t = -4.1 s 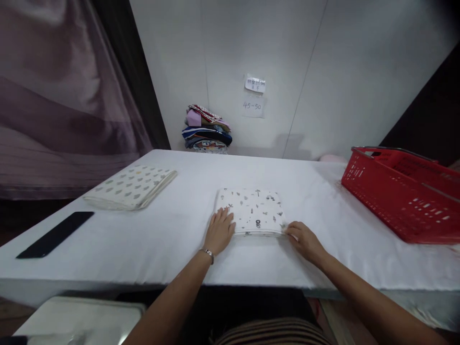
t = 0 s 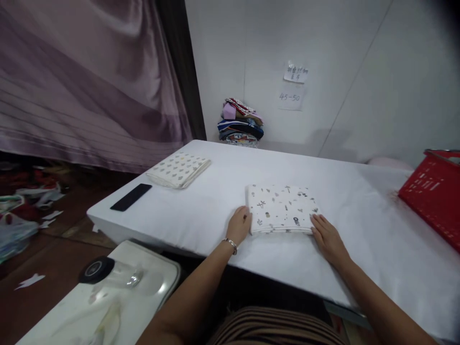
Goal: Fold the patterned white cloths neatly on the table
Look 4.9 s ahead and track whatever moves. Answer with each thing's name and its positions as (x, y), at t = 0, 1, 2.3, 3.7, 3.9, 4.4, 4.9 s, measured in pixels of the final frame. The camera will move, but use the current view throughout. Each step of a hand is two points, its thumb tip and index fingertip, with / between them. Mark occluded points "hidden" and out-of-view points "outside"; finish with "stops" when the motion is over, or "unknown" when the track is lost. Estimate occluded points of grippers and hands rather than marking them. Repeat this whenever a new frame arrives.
left hand: (251, 215)/(251, 209) (261, 203)/(257, 193) (268, 196)/(261, 187) (251, 197)/(242, 190) (250, 203)/(245, 195) (266, 217)/(267, 216) (265, 220)/(267, 218)
right hand: (313, 230)/(309, 218) (307, 208)/(307, 198) (290, 196)/(292, 187) (308, 216)/(316, 206) (312, 220)/(311, 211) (308, 227)/(302, 226) (307, 234)/(300, 230)

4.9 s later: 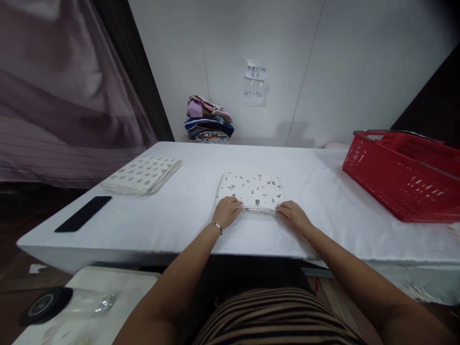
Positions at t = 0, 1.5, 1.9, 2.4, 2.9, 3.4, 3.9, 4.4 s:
left hand: (242, 208)/(244, 205) (240, 208)/(241, 208) (241, 207)/(241, 209) (240, 199)/(237, 204) (235, 200)/(233, 192) (234, 191)/(228, 186) stops
right hand: (278, 212)/(273, 210) (280, 212)/(275, 211) (282, 215)/(274, 211) (267, 205)/(268, 196) (267, 200)/(267, 192) (265, 196)/(268, 188) (263, 182)/(266, 177) (263, 184)/(265, 178)

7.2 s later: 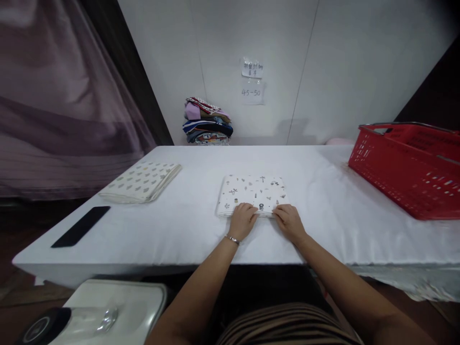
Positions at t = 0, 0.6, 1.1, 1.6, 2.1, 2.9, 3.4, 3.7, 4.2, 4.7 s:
white cloth with small scattered prints: (253, 195) (252, 194) (253, 194) (253, 195) (257, 197) (258, 206) (261, 208) (257, 208) (260, 204) (254, 208)
left hand: (257, 214)/(259, 211) (255, 215)/(259, 213) (254, 214)/(255, 216) (229, 202)/(224, 197) (227, 200)/(221, 192) (225, 204)/(215, 198) (221, 192)/(213, 189) (223, 202)/(222, 205) (232, 203)/(229, 209) (233, 206)/(229, 211)
right hand: (275, 214)/(271, 212) (275, 214)/(270, 213) (287, 202)/(284, 197) (278, 195)/(283, 185) (281, 199)/(288, 191) (272, 190)/(273, 181) (278, 199)/(281, 193) (265, 210)/(262, 210) (255, 240)/(255, 238) (272, 202)/(269, 200)

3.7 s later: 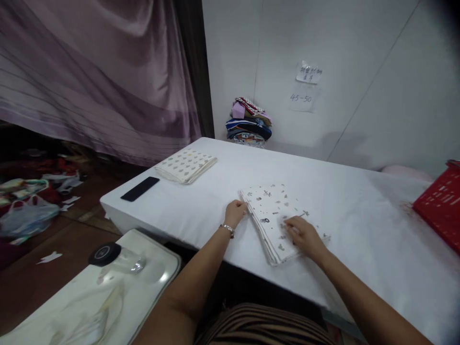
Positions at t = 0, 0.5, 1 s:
left hand: (246, 203)/(245, 206) (254, 207)/(250, 212) (255, 211)/(249, 213)
right hand: (288, 227)/(284, 225) (269, 252)/(269, 250) (298, 221)/(294, 217)

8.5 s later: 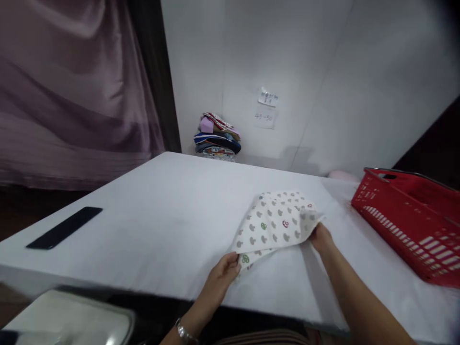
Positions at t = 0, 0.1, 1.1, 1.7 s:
cream cloth with gray motifs: (277, 222) (278, 222) (265, 215) (260, 221)
left hand: (240, 265)/(240, 255) (242, 266)/(242, 251) (232, 253)/(232, 245) (231, 232)/(234, 232)
right hand: (312, 216)/(308, 213) (314, 230)/(309, 227) (231, 258)/(222, 255) (263, 260)/(260, 240)

